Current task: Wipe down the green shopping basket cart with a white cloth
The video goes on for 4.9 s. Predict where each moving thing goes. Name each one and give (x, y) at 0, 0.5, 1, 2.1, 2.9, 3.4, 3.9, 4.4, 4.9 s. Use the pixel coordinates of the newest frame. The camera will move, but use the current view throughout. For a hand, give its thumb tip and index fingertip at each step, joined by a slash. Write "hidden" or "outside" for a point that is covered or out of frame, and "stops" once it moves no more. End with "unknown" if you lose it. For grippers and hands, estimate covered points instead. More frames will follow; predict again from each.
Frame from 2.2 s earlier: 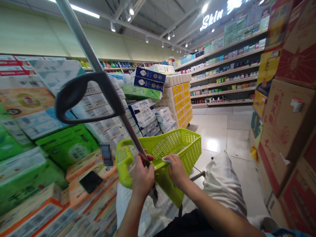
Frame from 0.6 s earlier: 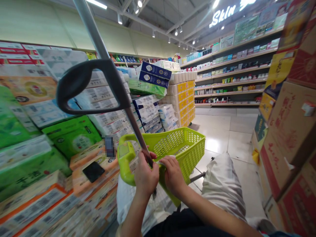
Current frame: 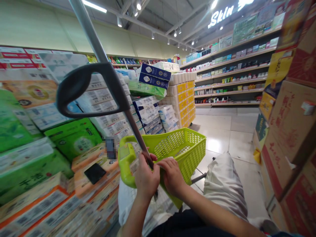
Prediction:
white cloth: (160, 163) (159, 162) (160, 163) (161, 166) (164, 165) (166, 167) (160, 166) stops
left hand: (154, 164)/(152, 157) (154, 164)/(151, 155) (154, 165)/(151, 155) (159, 167)/(141, 149) (157, 168)/(143, 152) (157, 167)/(143, 151) (155, 168)/(144, 151) (154, 168)/(146, 152) (154, 167)/(143, 151)
right hand: (165, 172)/(156, 166) (162, 174)/(154, 167) (164, 173)/(155, 168) (161, 174)/(158, 156) (161, 167)/(158, 170) (164, 167)/(158, 162) (160, 170)/(157, 166) (166, 166)/(161, 167) (158, 168)/(155, 167)

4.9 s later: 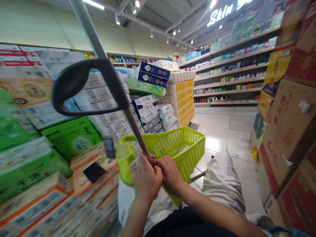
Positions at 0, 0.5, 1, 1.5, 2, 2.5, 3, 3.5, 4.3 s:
white cloth: (161, 164) (161, 165) (160, 165) (162, 164) (165, 162) (166, 162) (169, 161) (170, 160) (174, 159)
left hand: (154, 166)/(143, 149) (153, 166)/(140, 148) (152, 166)/(140, 150) (152, 166)/(138, 150) (152, 167)/(139, 150) (151, 167)/(139, 150) (151, 167)/(140, 152) (155, 172)/(145, 156) (170, 180)/(171, 159)
right hand: (158, 167)/(155, 165) (164, 163)/(160, 162) (162, 166)/(158, 164) (163, 164)/(159, 164) (165, 163)/(162, 163) (166, 164)/(162, 164) (168, 162)/(164, 162) (169, 161)/(165, 161) (173, 160)/(169, 159)

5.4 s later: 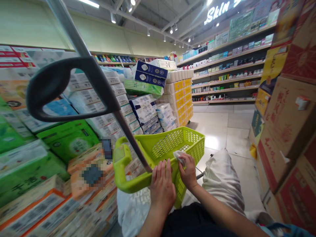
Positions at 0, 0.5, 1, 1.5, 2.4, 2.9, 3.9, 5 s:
white cloth: (179, 157) (175, 161) (176, 162) (178, 160) (182, 157) (184, 155) hidden (178, 156)
right hand: (180, 162)/(179, 158) (176, 167)/(173, 163) (175, 166)/(173, 162) (178, 164)/(175, 162) (182, 161)/(178, 159) (184, 159)/(181, 157) (169, 164)/(163, 160) (180, 159)/(175, 156)

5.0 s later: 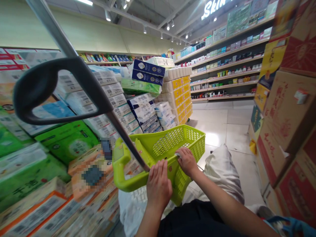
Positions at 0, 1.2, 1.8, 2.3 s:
white cloth: (178, 155) (177, 158) (176, 159) (169, 160)
left hand: (165, 178)/(167, 160) (168, 171)/(168, 156) (163, 174)/(163, 158) (163, 174)/(162, 159)
right hand: (180, 157)/(175, 154) (181, 162)/(175, 155) (179, 162)/(173, 157) (173, 162)/(168, 158)

